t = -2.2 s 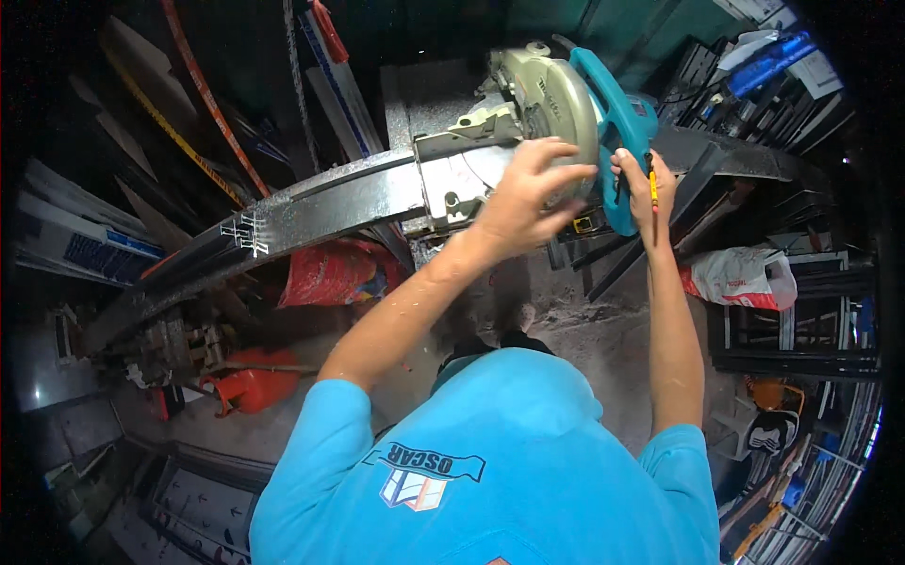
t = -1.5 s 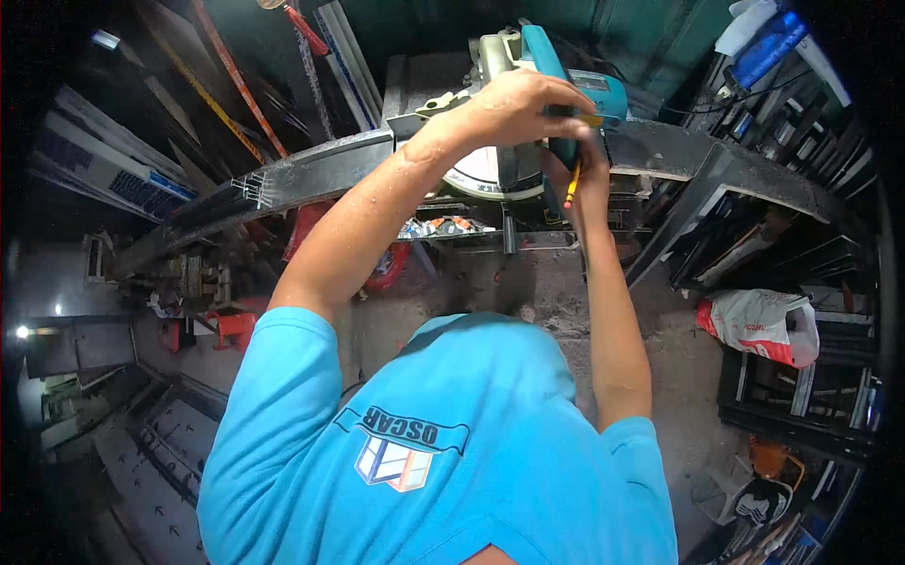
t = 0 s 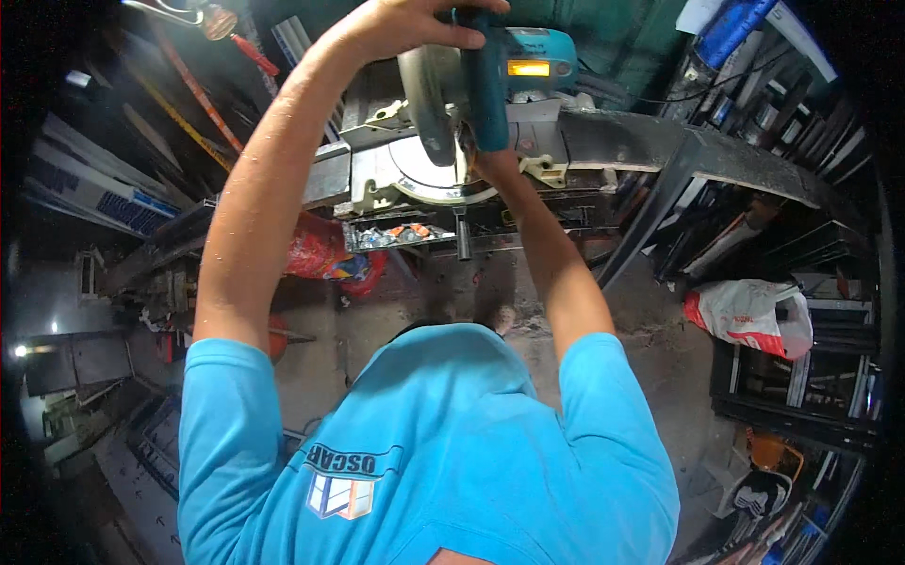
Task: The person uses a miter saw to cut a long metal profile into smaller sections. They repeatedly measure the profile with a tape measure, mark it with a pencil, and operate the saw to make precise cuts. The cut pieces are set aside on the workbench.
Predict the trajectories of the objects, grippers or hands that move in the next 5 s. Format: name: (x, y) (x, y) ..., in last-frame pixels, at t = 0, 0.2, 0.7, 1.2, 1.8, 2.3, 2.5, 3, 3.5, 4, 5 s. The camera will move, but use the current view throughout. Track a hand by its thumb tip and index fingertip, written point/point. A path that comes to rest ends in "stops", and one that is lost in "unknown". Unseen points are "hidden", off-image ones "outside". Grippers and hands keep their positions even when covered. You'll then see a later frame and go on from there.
miter saw with teal handle: (467, 78) (464, 79) (450, 36) (455, 29) stops
yellow pencil: hidden (481, 160) (595, 212) hidden hidden (392, 171) (378, 177) (374, 271) (369, 262) (463, 287) (502, 263)
dark gray metal profile: hidden hidden hidden hidden (373, 227) (394, 223) (382, 223) (353, 268) (329, 298) (236, 267) (358, 254)
left hand: (476, 41)/(501, 5) (470, 30)/outside outside (320, 216)/(356, 202) (394, 445)/(407, 449) (467, 455)/(472, 454) (439, 436)/(445, 437) (352, 359)/(351, 357) (346, 306)/(342, 286) (224, 246)/(221, 253) (309, 245)/(311, 253)
right hand: (466, 144)/(466, 122) (485, 152)/(490, 130) (587, 209)/(601, 192) (607, 263)/(608, 264) (377, 249)/(383, 244) (394, 195)/(384, 176) (379, 201)/(373, 186) (377, 279)/(363, 262) (353, 260)/(354, 239) (442, 273)/(441, 258) (474, 260)/(483, 233)

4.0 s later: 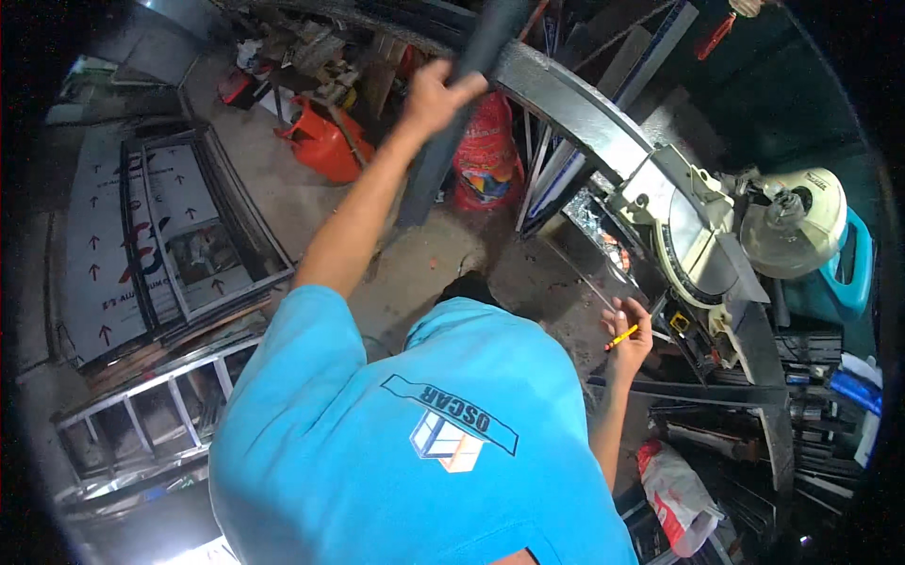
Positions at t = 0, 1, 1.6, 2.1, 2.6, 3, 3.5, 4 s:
yellow pencil: (624, 336) (658, 349) (717, 308) (715, 277) (669, 330) (695, 349) (690, 340) (716, 325)
dark gray metal profile: (455, 106) (573, 224) (623, 208) (630, 173) (616, 165) stops
yellow and black tape measure: (680, 322) (680, 322) (680, 322) (680, 322) (680, 322) (686, 326) (674, 313) (716, 306)
left hand: (485, 82)/(461, 80) (544, 169)/(531, 173) (591, 146)/(572, 154) (587, 110)/(581, 130) (617, 238)/(608, 247) (690, 311)/(680, 312) (666, 296)/(659, 286) (551, 81)/(546, 93)
right hand: (620, 312)/(627, 300) (648, 329)/(666, 317) (711, 300)/(717, 294) (717, 264)/(724, 265) (666, 321)/(682, 326) (688, 328)/(701, 328) (667, 322)/(682, 296) (708, 314)/(719, 293)

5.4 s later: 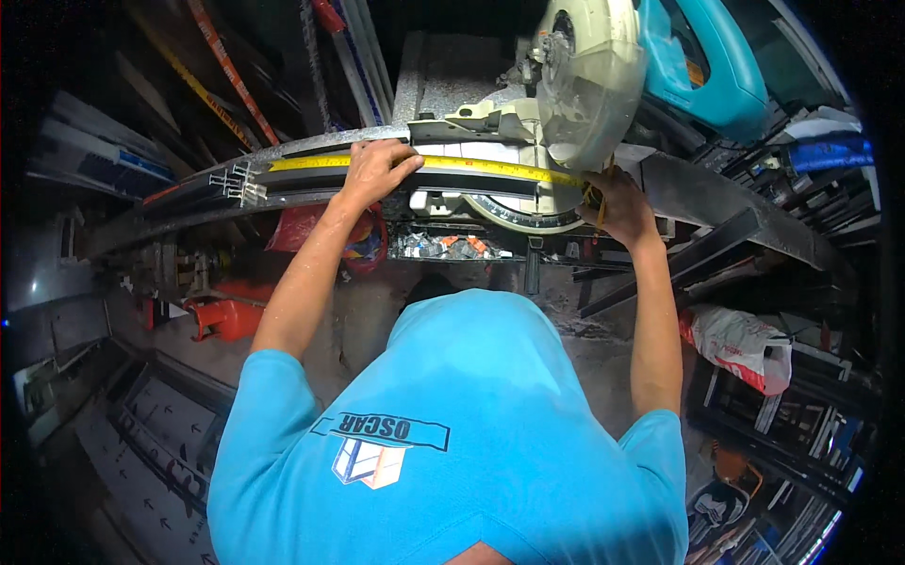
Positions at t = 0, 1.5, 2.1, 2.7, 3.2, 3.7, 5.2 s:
yellow pencil: (601, 209) hidden hidden (548, 222) (525, 208) (543, 199) (541, 184)
yellow and black tape measure: (594, 195) (566, 268) (555, 253) (551, 254) (567, 251) (548, 250) (551, 251)
left hand: (419, 163)/(412, 156) (404, 157)/(397, 154) (398, 156)/(390, 155) (405, 166)/(391, 158) (392, 160)/(376, 159) stops
right hand: (584, 209)/(585, 173) (578, 240)/(585, 245) (568, 246)/(580, 245) (543, 196)/(554, 188) (516, 185)/(527, 174) (513, 175)/(513, 157) (510, 175)/(513, 176)

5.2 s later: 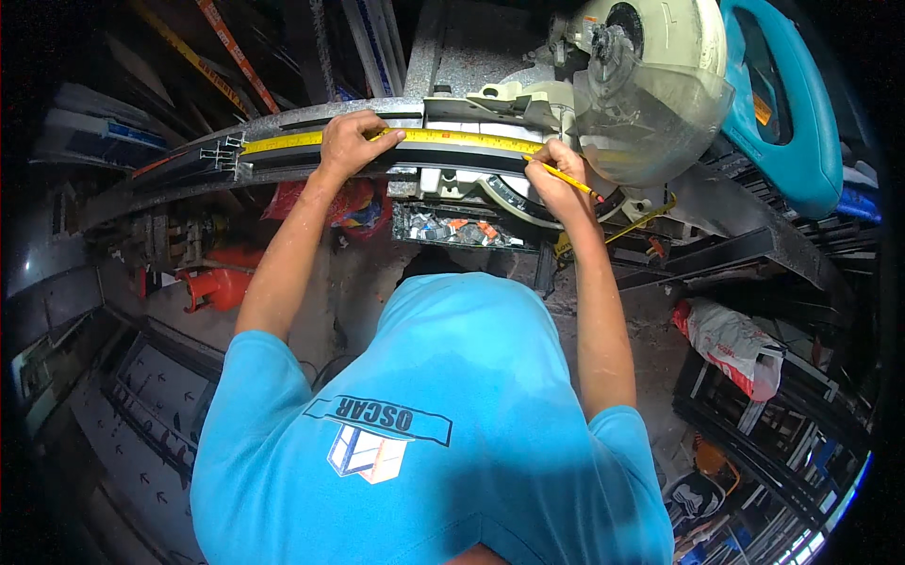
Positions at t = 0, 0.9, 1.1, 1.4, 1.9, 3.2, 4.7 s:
miter saw with teal handle: (676, 78) (676, 78) (676, 78) (676, 78) (676, 78) (676, 78) (651, 73)
yellow pencil: (563, 177) hidden hidden hidden hidden (494, 240) hidden
dark gray metal profile: (396, 155) (396, 155) (396, 155) (396, 155) (396, 155) (411, 154) (415, 133)
yellow and black tape measure: (564, 244) (570, 246) (577, 245) (581, 262) (519, 400) (489, 239) (509, 229)
left hand: (401, 135)/(380, 133) (399, 134)/(384, 130) (398, 125)/(386, 121) (378, 110)/(368, 104) (288, 95)/(284, 87) (442, 164)/(452, 137) (492, 143)/(483, 119)
right hand: (531, 164)/(534, 164) (599, 238)/(609, 242) (571, 232)/(595, 246) (601, 262)/(606, 264) (528, 383)/(521, 384) (480, 247)/(502, 225) (775, 44)/(777, 72)

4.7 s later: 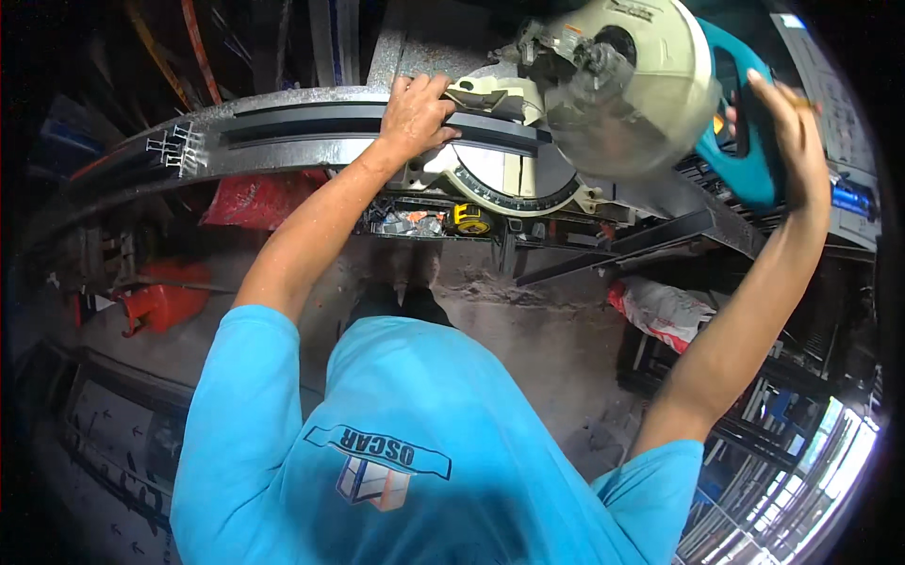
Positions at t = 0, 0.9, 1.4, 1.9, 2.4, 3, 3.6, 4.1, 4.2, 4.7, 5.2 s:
miter saw with teal handle: (653, 88) (619, 126) (619, 127) (617, 128) (643, 124) (620, 134) (617, 138) (604, 148) (600, 146) (597, 155) (591, 151)
yellow pencil: (802, 105) (722, 230) (719, 232) (743, 252) (779, 199) (732, 234) (726, 238) (690, 240) (681, 243) (645, 247) (636, 234)
right hand: (749, 71)/(743, 91) (696, 169)/(695, 177) (693, 169)/(693, 174) (738, 175)/(685, 165) (758, 136)/(705, 159) (728, 173)/(676, 180) (722, 172)/(671, 179) (699, 184)/(650, 187) (690, 187)/(646, 187) (660, 197)/(625, 200) (656, 196)/(616, 200)

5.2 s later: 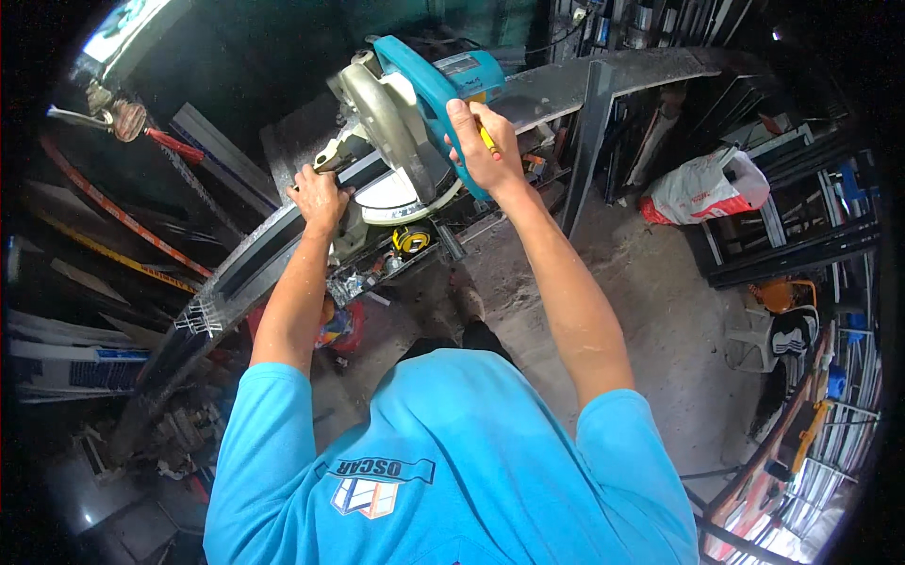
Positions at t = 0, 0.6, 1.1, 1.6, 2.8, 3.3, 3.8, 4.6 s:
miter saw with teal handle: (403, 124) (405, 120) (408, 120) (402, 118) (420, 111) stops
yellow pencil: (488, 140) (485, 162) (483, 148) (484, 138) (476, 174) (459, 182) (469, 190) (479, 191)
dark gray metal profile: (300, 213) (298, 211) (276, 238) (277, 240) (286, 237) stops
left hand: (349, 192)/(332, 181) (346, 192)/(329, 181) (317, 220)/(303, 206) (322, 224)/(303, 202) (480, 114)/(480, 84) (474, 135)/(479, 117) stops
right hand: (455, 101)/(454, 134) (456, 126)/(463, 151) (436, 132)/(457, 133) (437, 123)/(458, 128) (439, 147)/(451, 128) (428, 163)/(447, 146) (434, 172)/(447, 144) (440, 173)/(444, 153)

